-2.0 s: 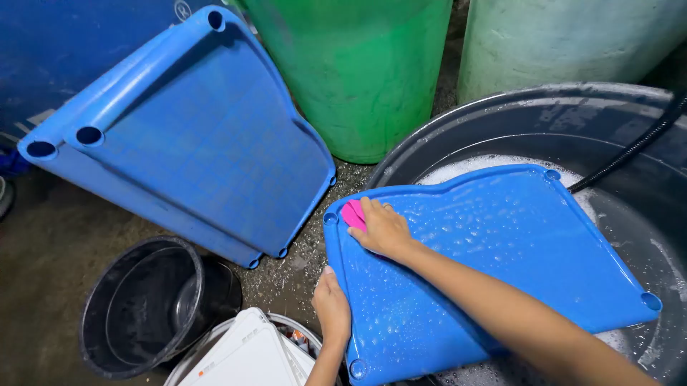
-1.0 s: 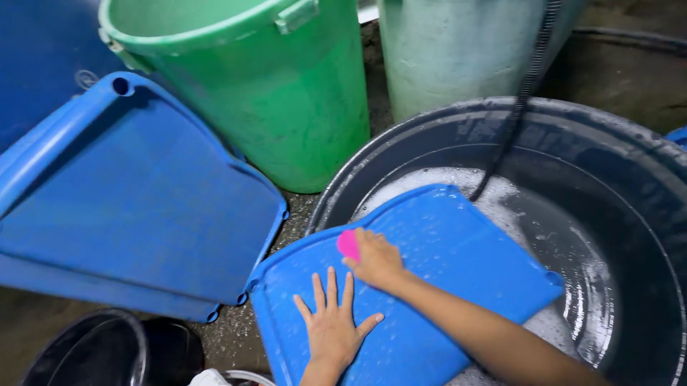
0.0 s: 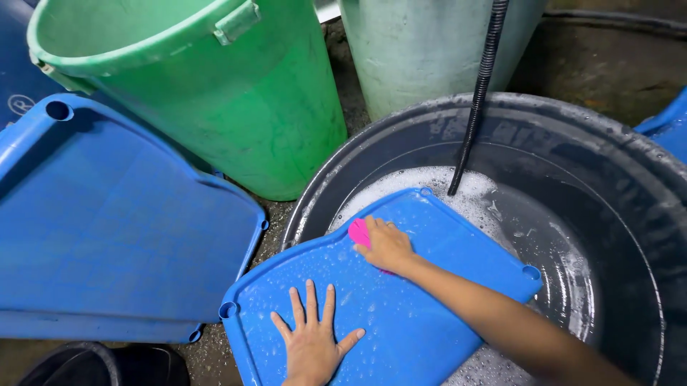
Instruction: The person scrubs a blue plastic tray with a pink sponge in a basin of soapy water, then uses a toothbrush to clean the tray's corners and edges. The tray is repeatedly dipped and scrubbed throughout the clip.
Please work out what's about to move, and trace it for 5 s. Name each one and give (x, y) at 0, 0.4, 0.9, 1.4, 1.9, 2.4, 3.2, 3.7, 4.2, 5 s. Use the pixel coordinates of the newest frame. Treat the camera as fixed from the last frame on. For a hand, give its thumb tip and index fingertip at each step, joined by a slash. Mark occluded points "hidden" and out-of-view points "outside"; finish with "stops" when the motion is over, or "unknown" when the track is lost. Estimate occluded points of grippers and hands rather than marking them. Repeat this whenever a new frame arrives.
wet blue plastic tray: (376, 296) (376, 296) (349, 303) (343, 296) (331, 300) (326, 292) (335, 291) (329, 294) (342, 285) (347, 375)
pink scrub brush: (363, 235) (362, 248) (348, 275) (331, 294) (377, 254) (370, 263) (365, 310) (409, 277) (344, 280) (295, 152)
left hand: (365, 331)/(327, 287) (363, 328)/(329, 287) (369, 369)/(365, 337) outside/(303, 320) (279, 382)/(191, 331) (253, 369)/(191, 333) (213, 367)/(203, 338) (249, 361)/(201, 343) (235, 358)/(204, 353) outside/(213, 297)
right hand: (361, 243)/(374, 220) (359, 267)/(372, 239) (346, 295)/(356, 263) (331, 311)/(337, 278) (366, 266)/(383, 246) (355, 273)/(372, 250) (352, 326)/(371, 301) (395, 287)/(414, 265) (335, 293)/(348, 265) (259, 218)/(284, 113)

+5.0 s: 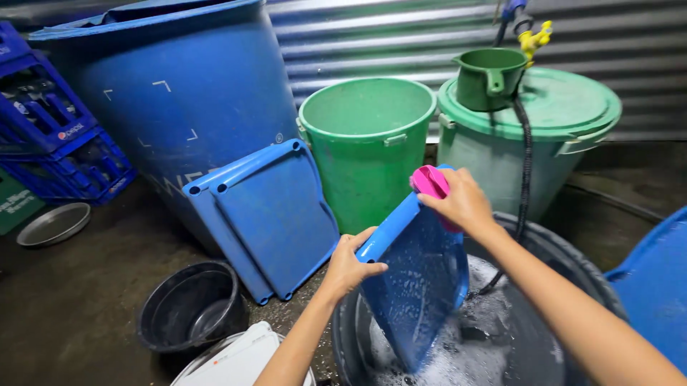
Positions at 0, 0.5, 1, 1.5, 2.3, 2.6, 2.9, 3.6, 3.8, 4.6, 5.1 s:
wet blue plastic tray: (416, 273) (395, 283) (392, 283) (392, 289) (386, 290) (402, 290) (406, 294) (417, 287) (412, 302) stops
pink scrub brush: (433, 188) (365, 244) (369, 229) (370, 258) (363, 241) (398, 187) (397, 191) (437, 187) (427, 204) (436, 210) (440, 193)
left hand: (383, 270)/(373, 229) (381, 286)/(369, 250) (379, 292)/(364, 263) (375, 304)/(373, 260) (368, 299)/(359, 281) (370, 314)/(360, 300) (373, 319)/(363, 303) (378, 325)/(371, 301) (422, 265)/(399, 237) (431, 246)/(416, 222) (427, 260)/(410, 235)
right hand: (415, 202)/(432, 177) (366, 251)/(366, 220) (360, 256)/(370, 232) (361, 272)/(370, 235) (359, 260)/(364, 223) (384, 210)/(400, 189) (388, 207)/(405, 181) (427, 201)/(440, 176) (419, 221)/(434, 196) (433, 210)/(456, 194) (420, 205)/(449, 188)

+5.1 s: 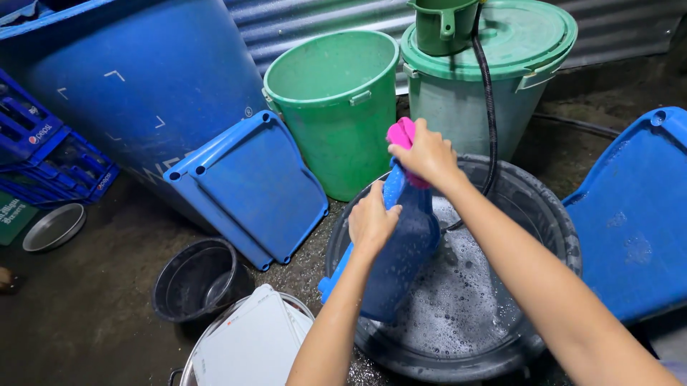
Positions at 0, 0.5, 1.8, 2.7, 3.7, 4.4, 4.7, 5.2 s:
wet blue plastic tray: (392, 249) (384, 257) (343, 271) (348, 268) (351, 259) (360, 264) stops
pink scrub brush: (405, 140) (408, 161) (365, 234) (406, 265) (421, 207) (341, 247) (342, 242) (326, 229)
left hand: (398, 208)/(380, 186) (392, 214)/(374, 191) (330, 232)/(311, 208) (288, 278)/(257, 252) (364, 262)/(362, 247) (295, 243)/(260, 224) (280, 239)/(275, 234) (284, 244)/(278, 236)
right hand: (386, 156)/(413, 135) (393, 164)/(416, 147) (355, 230)/(371, 219) (399, 268)/(416, 259) (414, 211)/(422, 203) (351, 249)/(353, 231) (347, 245)/(353, 226) (337, 222)/(328, 206)

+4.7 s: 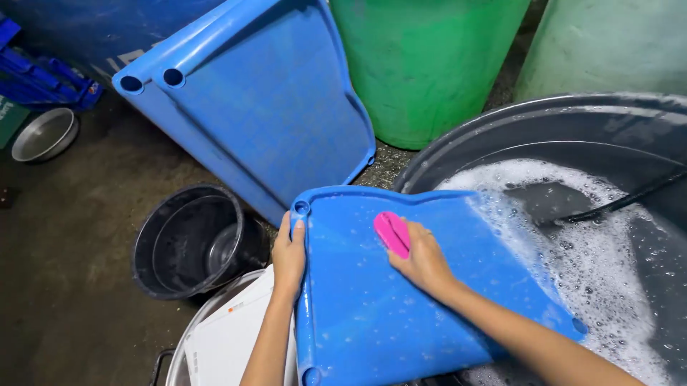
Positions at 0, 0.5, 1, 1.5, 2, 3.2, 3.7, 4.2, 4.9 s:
wet blue plastic tray: (424, 284) (433, 282) (438, 280) (446, 273) (460, 273) (450, 274) (446, 268) (446, 261) (443, 261)
pink scrub brush: (393, 235) (371, 211) (341, 210) (338, 245) (337, 221) (414, 204) (465, 211) (470, 201) (462, 213)
left hand: (300, 221)/(294, 209) (307, 231)/(298, 213) (307, 230)/(301, 213) (308, 231)/(307, 211) (310, 232)/(307, 212) (353, 248)/(301, 211) (385, 286)/(358, 227) (388, 288)/(366, 228) (390, 280)/(367, 225)
right hand: (401, 240)/(414, 212) (390, 203)/(379, 176) (339, 225)/(356, 201) (331, 267)/(350, 241) (333, 243)/(354, 218) (397, 214)/(421, 199) (441, 214)/(467, 204) (450, 209)/(475, 200) (437, 223)/(461, 212)

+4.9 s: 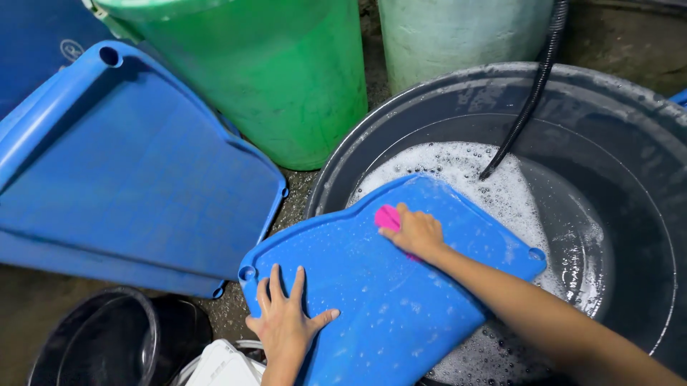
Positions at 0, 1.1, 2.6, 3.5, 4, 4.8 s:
wet blue plastic tray: (384, 279) (395, 285) (413, 268) (423, 266) (427, 266) (409, 273)
pink scrub brush: (391, 221) (339, 257) (321, 334) (302, 282) (293, 278) (332, 224)
left hand: (338, 319)/(299, 268) (283, 290)/(250, 280) (287, 291)/(276, 280) (273, 298)/(275, 283) (275, 301)/(276, 286) (301, 303)/(255, 293)
right hand: (370, 239)/(390, 219) (342, 274)/(336, 244) (336, 368)/(311, 328) (300, 301)/(297, 268) (291, 301)/(294, 267) (325, 239)/(339, 212)

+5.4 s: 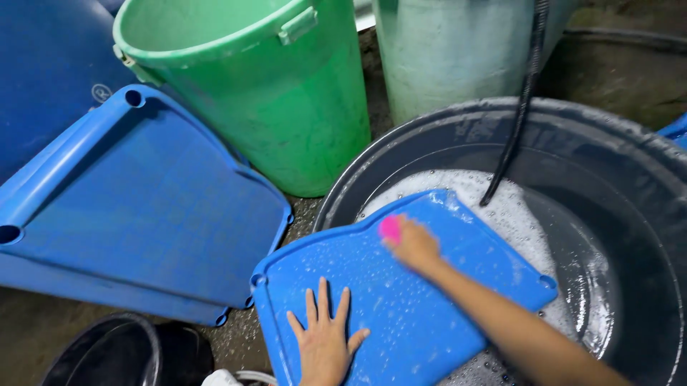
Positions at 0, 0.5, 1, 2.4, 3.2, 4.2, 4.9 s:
wet blue plastic tray: (397, 295) (393, 299) (386, 313) (383, 310) (345, 294) (377, 253) (389, 270)
pink scrub brush: (392, 231) (425, 244) (479, 258) (454, 278) (457, 311) (459, 264) (434, 288)
left hand: (362, 333)/(343, 286) (370, 329)/(345, 289) (325, 362)/(267, 313) (330, 299)/(317, 258) (362, 217)/(324, 208) (345, 291)/(324, 297) (348, 310)/(341, 302)
right hand: (384, 244)/(399, 218) (417, 258)/(435, 238) (463, 270)/(484, 250) (449, 294)/(466, 270) (445, 303)/(460, 282) (447, 279)/(464, 235) (438, 313)/(430, 275)

